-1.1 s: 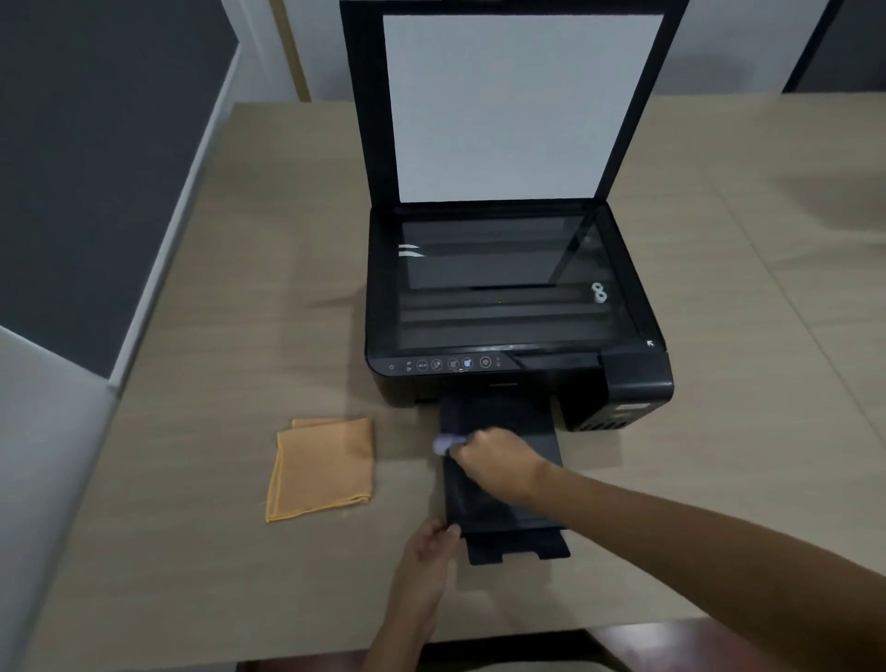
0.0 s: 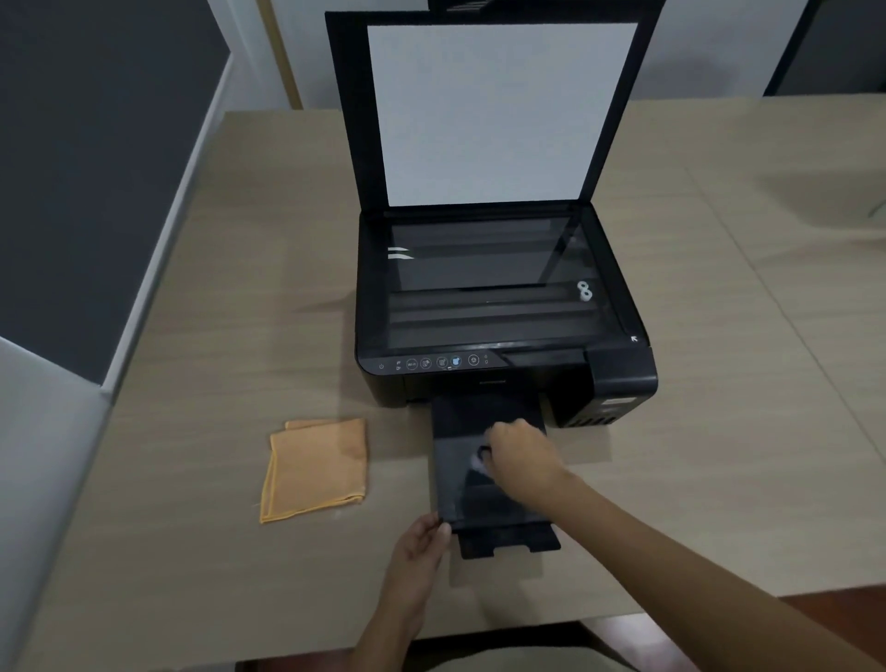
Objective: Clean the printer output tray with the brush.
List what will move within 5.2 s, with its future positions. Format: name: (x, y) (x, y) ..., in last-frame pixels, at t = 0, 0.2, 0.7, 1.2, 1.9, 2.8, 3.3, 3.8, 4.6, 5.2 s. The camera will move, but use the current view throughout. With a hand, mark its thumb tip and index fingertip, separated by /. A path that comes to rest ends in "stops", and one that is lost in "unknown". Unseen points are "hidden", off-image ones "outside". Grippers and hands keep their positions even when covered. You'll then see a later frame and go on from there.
small black brush with pale bristles: (483, 457) (507, 492) (443, 407) (500, 413) (527, 430) (530, 483) (533, 516) (575, 520) (460, 447) (333, 541)
left hand: (449, 529)/(452, 525) (448, 532)/(451, 525) (445, 531)/(446, 525) (449, 532)/(452, 526) (446, 533)/(444, 523) (449, 533)/(444, 520) (448, 533)/(443, 518) (447, 536)/(439, 520) (450, 530)/(454, 526) (337, 541)/(336, 542)
right hand: (488, 455)/(492, 458) (507, 478)/(512, 469) (462, 415)/(450, 400) (505, 418)/(507, 418) (553, 437)/(534, 427) (561, 473)/(562, 465) (532, 512)/(546, 503) (575, 504)/(581, 511) (460, 449)/(464, 452) (354, 523)/(351, 525)

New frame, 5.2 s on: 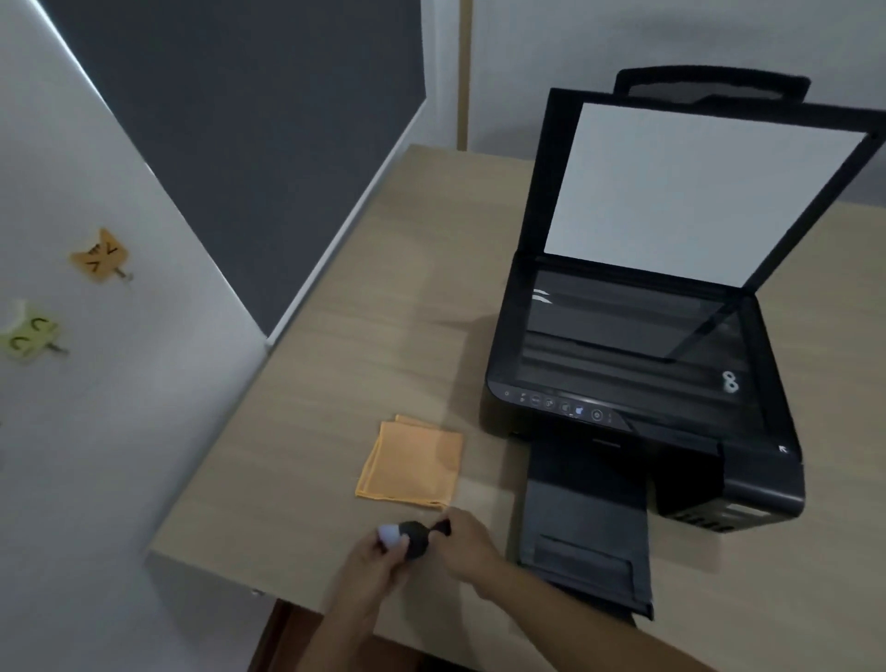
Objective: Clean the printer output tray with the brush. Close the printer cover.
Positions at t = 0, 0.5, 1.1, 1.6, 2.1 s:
small black brush with pale bristles: (413, 538) (395, 541) hidden hidden hidden
black printer cover with white lining: (687, 193) (687, 193) (687, 193) (694, 201) (670, 318)
left hand: (417, 539)/(413, 540) (389, 545)/(366, 536) (515, 154)/(513, 177) (546, 105)/(548, 132) (494, 335)/(491, 329)
right hand: (435, 529)/(431, 530) (429, 537)/(423, 531) (858, 202)/(820, 231) outside/(884, 180) (844, 402)/(826, 431)

